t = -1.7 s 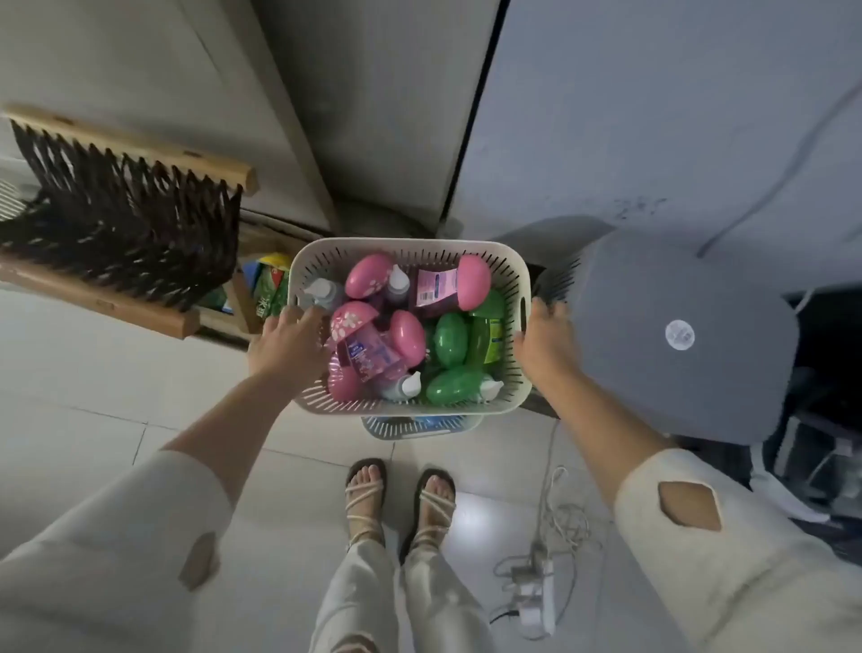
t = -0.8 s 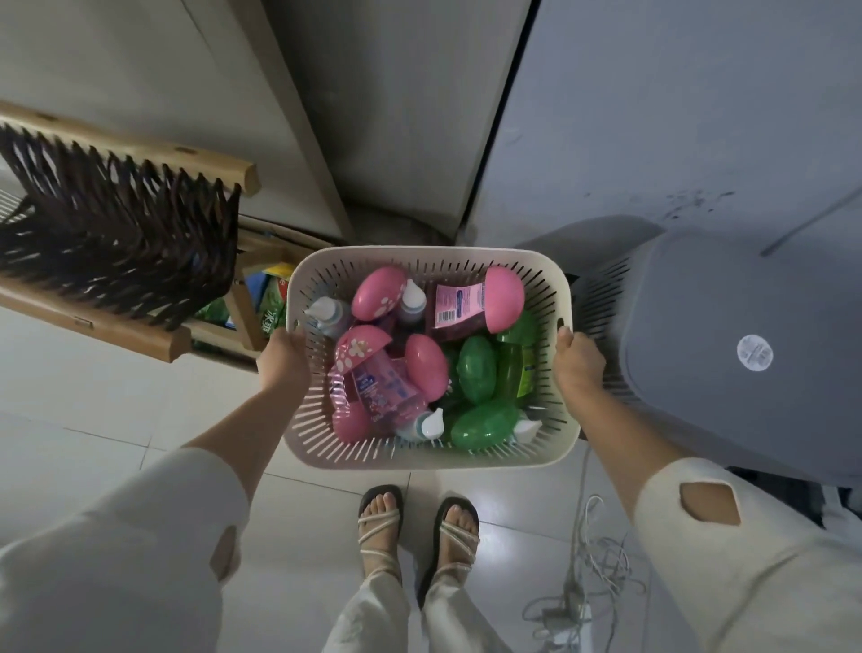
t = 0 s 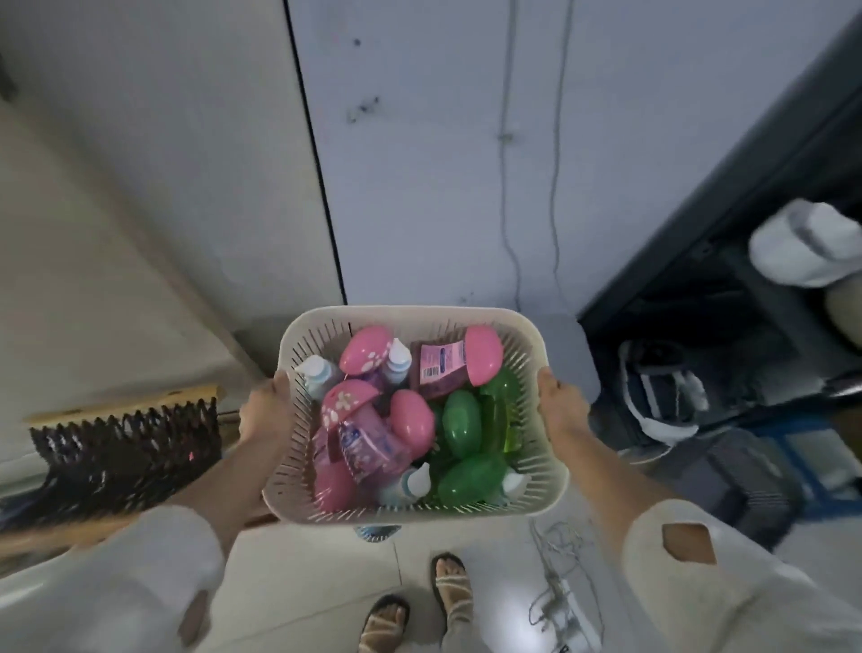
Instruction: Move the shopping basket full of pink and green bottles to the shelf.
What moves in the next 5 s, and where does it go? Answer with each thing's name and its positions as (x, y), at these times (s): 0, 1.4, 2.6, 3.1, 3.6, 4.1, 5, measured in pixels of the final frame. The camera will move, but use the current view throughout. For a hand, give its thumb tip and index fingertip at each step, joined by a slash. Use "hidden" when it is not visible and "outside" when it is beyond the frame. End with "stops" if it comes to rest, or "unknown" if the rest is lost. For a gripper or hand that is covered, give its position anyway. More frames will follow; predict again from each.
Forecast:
white basket of pink and green bottles: (415, 415) outside hidden hidden hidden hidden hidden
left hand: (278, 369)/(283, 391) outside unknown

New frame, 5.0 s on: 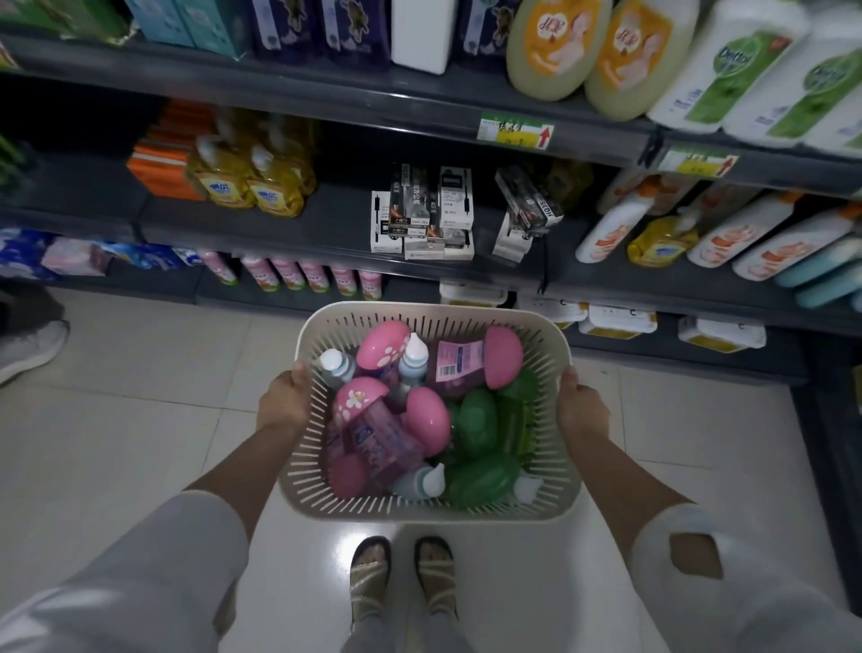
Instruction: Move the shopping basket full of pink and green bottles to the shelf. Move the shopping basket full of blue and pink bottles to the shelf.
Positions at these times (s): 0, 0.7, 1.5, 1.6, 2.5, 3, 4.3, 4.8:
white basket of pink and green bottles: (431, 411) (415, 454) stops
left hand: (297, 357)/(298, 383) (239, 399)/(228, 398) unknown
right hand: (575, 368)/(561, 401) (512, 382)/(513, 380) unknown

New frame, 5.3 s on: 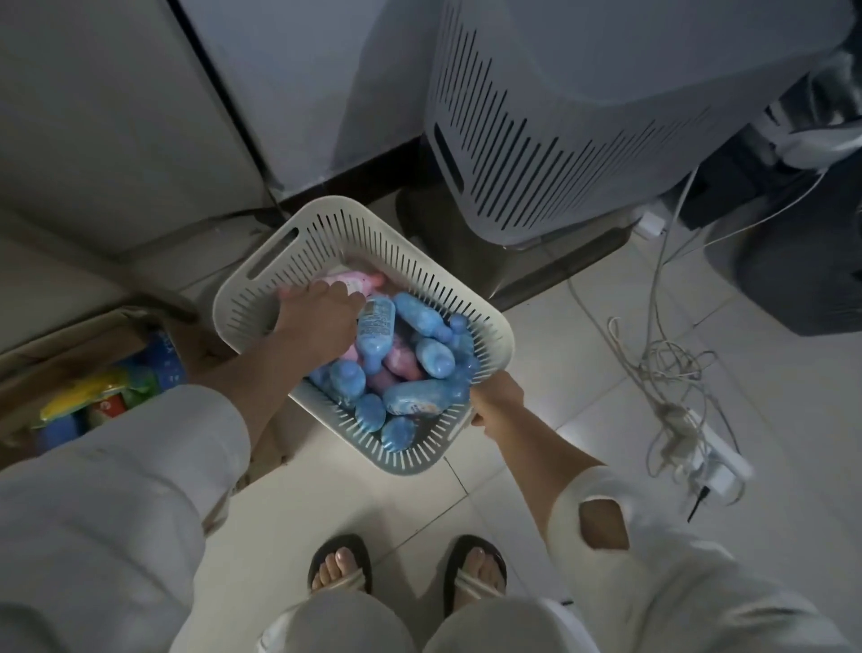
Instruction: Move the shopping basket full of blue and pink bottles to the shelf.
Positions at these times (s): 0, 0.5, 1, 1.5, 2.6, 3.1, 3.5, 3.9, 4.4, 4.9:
white basket of blue and pink bottles: (364, 337) (382, 333) (383, 351) (411, 358) hidden hidden hidden hidden hidden hidden
left hand: (351, 322)/(356, 298) (297, 288)/(293, 228) (295, 277)/(279, 291) (235, 232)/(235, 285) unknown
right hand: (469, 380)/(468, 389) (494, 362)/(503, 364) (503, 350)/(506, 373) (637, 353)/(602, 383) unknown

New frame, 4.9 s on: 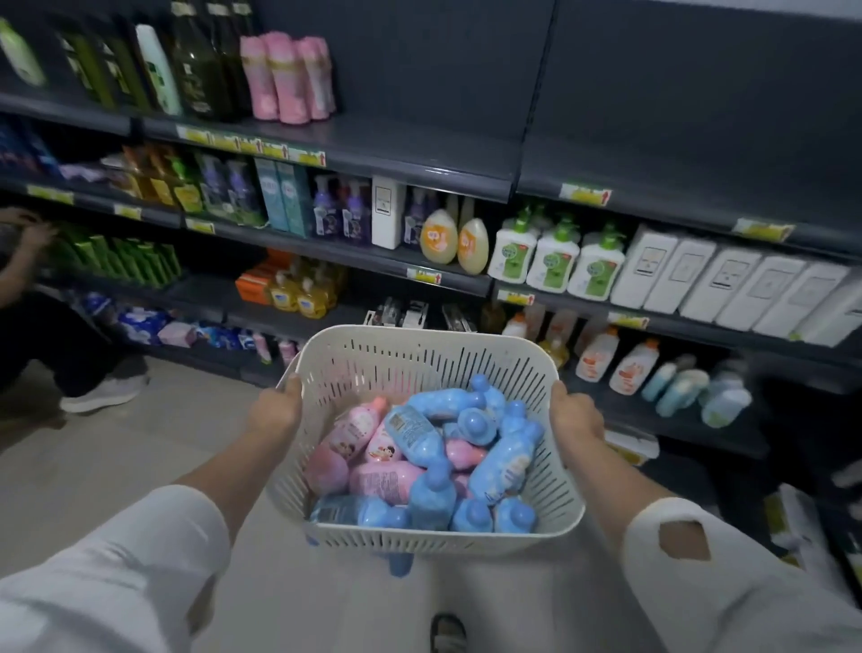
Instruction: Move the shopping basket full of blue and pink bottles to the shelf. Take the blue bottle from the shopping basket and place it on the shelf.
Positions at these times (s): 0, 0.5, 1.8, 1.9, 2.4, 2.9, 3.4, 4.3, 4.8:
white basket of blue and pink bottles: (426, 442) (396, 316) (391, 309) (393, 310) (389, 301) stops
blue baby lotion bottle: (415, 436) (415, 436) (415, 436) (415, 436) (415, 436) (376, 341) (369, 355) (434, 157) (596, 68)
blue baby lotion bottle: (474, 425) (474, 425) (474, 425) (474, 425) (474, 425) (474, 425) (378, 311) (479, 135) (654, 54)
left hand: (297, 371)/(294, 411) (256, 335)/(274, 363) (269, 381)/(302, 406) (272, 368)/(288, 396) (332, 323)/(323, 318) (361, 357)/(357, 340) (376, 374)/(353, 354) (427, 187)/(410, 193) (572, 91)/(558, 93)
right hand: (562, 381)/(565, 407) (457, 272)/(463, 294) (391, 261)/(401, 277) (392, 263)/(402, 278) (397, 271)/(390, 264) (399, 320)/(383, 301) (382, 330)/(365, 315) (458, 175)/(463, 170) (613, 87)/(622, 80)

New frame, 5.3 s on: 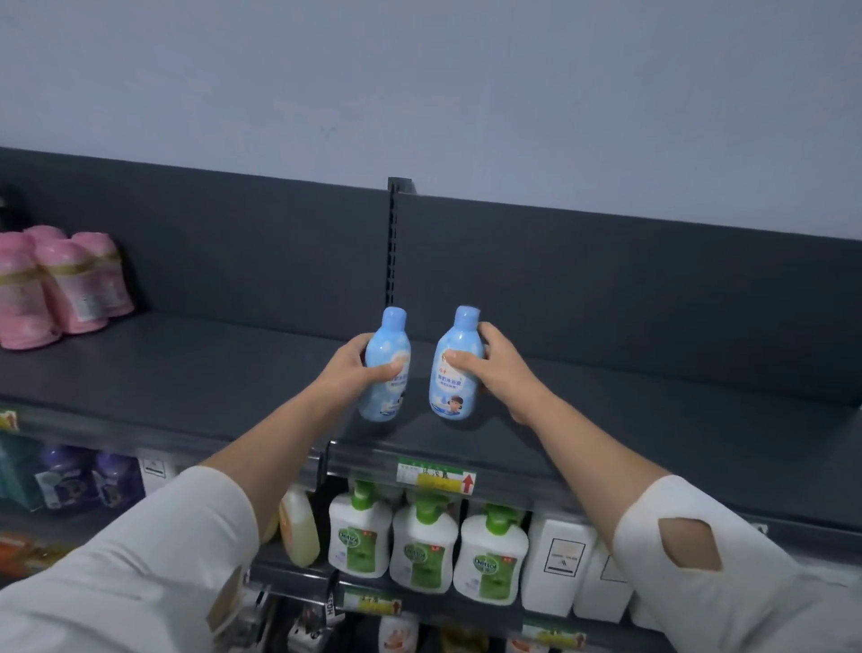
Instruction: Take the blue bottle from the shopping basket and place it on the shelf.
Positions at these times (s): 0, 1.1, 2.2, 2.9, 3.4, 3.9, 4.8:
blue baby lotion bottle: (385, 366) (395, 344) (405, 334) (419, 338) (425, 332) (425, 324) (425, 324)
blue baby lotion bottle: (457, 365) (435, 322) (425, 299) stops
left hand: (402, 363)/(394, 340) (387, 351)/(396, 320) (401, 337)/(406, 310) (407, 331)/(412, 311) (405, 337)/(409, 317) (371, 358)/(377, 346) outside
right hand: (445, 352)/(455, 336) (424, 335)/(435, 313) (444, 313)/(441, 305) (412, 350)/(419, 322) (420, 344)/(433, 318) (424, 363)/(435, 344) outside/(76, 641)

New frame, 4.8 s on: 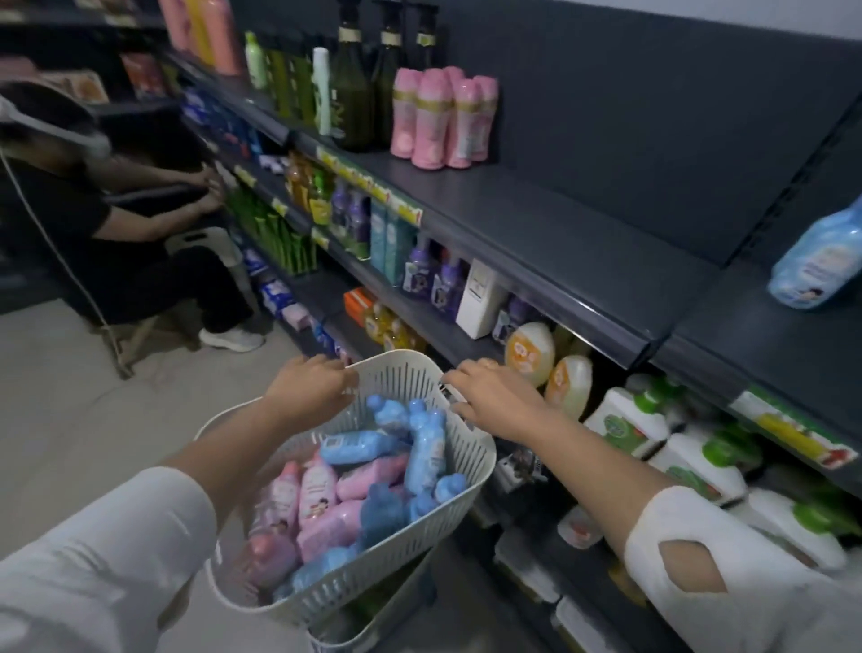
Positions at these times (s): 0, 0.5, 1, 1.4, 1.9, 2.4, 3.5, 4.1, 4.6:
blue baby lotion bottle: (360, 447) (361, 441) (378, 450) (365, 410) (439, 294) (755, 259) (827, 273) (851, 289) outside
blue baby lotion bottle: (426, 454) (417, 450) (420, 452) (412, 416) (501, 284) outside outside outside outside
left hand: (357, 390)/(359, 375) (345, 437)/(357, 416) (351, 463)/(374, 424) (364, 430)/(364, 390) (457, 311)/(461, 277) (765, 277)/(775, 222) (824, 288)/(851, 246) (850, 300)/outside outside
right hand: (449, 399)/(442, 374) (432, 436)/(443, 431) (410, 457)/(436, 443) (404, 425)/(428, 410) (500, 292)/(537, 291) (826, 275)/outside outside outside outside

